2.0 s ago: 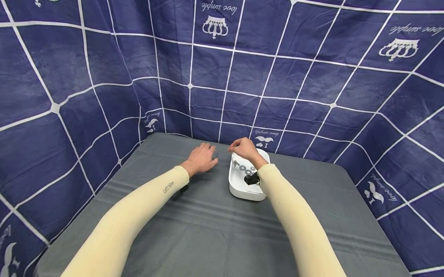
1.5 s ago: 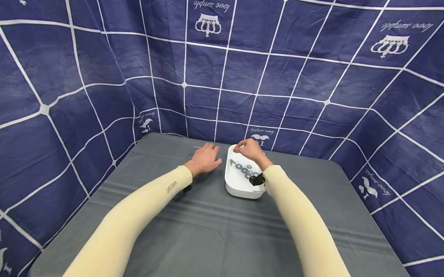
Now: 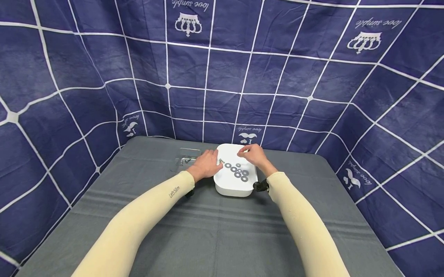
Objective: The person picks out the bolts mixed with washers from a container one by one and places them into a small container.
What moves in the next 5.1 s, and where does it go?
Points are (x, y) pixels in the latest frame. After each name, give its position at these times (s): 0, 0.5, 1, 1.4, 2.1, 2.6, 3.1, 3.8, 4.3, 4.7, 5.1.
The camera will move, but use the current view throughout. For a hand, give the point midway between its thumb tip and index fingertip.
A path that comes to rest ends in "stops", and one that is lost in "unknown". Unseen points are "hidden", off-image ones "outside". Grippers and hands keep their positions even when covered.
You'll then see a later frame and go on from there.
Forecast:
right hand: (236, 155) (229, 153) (226, 154) (224, 154) (222, 158) (222, 162) (221, 164) (222, 165) (224, 166) (226, 164) (226, 160)

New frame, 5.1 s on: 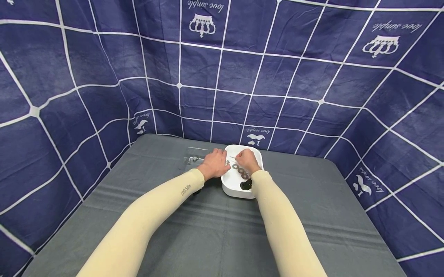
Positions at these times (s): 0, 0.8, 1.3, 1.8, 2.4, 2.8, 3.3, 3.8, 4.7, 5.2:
long silver bolt: (232, 157) (234, 152) (230, 150) (221, 147) (211, 146) (204, 146) (196, 148) (194, 148) (193, 156) (194, 159)
left hand: (224, 159) (221, 155) (212, 152) (205, 152) (196, 152) (190, 152) (184, 154) stops
right hand: (235, 161) (236, 155) (232, 151) (223, 149) (212, 147) (205, 147) (197, 148) (195, 148) (194, 154) (195, 155)

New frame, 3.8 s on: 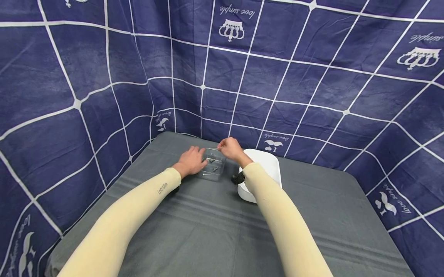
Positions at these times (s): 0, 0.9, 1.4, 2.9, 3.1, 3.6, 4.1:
long silver bolt: (214, 149) (213, 157) (213, 160) hidden hidden hidden hidden
left hand: (202, 156) (203, 156) (202, 156) (220, 156) (222, 156) (229, 156) (235, 157)
right hand: (215, 150) (214, 155) (215, 156) (235, 156) (239, 157) (248, 159) (259, 161)

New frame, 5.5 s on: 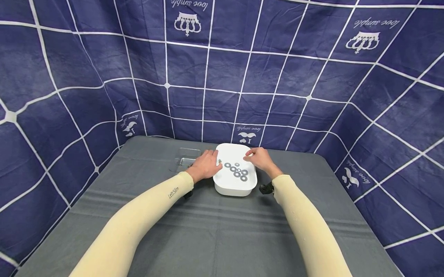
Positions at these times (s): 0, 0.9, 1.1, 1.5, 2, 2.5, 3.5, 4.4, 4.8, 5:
right hand: (243, 158) (227, 152) (224, 154) (223, 158) (221, 162) (220, 163) (219, 164) (223, 164) stops

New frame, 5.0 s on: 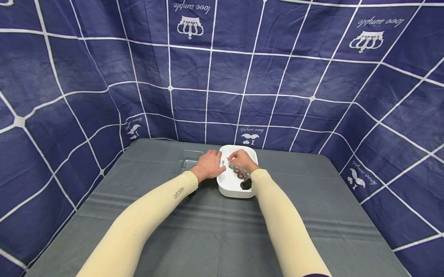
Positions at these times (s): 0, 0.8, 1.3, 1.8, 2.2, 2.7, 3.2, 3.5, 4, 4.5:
short silver bolt: (228, 159) (225, 155) (220, 152) (214, 152) (206, 151) (200, 152) (195, 154) (192, 155) (190, 157) (188, 159)
left hand: (219, 161) (215, 158) (209, 154) (200, 154) (194, 153) (186, 154) (179, 154) stops
right hand: (227, 162) (224, 157) (219, 154) (210, 152) (204, 152) (198, 154) (193, 156) (190, 157) (187, 159) (185, 162)

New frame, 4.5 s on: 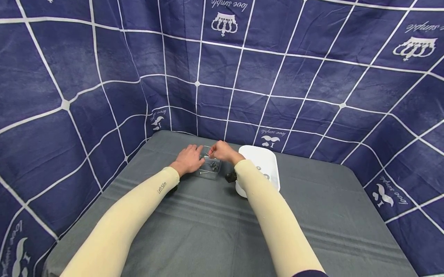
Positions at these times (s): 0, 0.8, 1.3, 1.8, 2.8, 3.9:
left hand: (199, 153) (199, 153) (202, 152) (210, 151) (226, 151) (237, 154)
right hand: (206, 158) (210, 157) (217, 157) (224, 156) (242, 156) (258, 158)

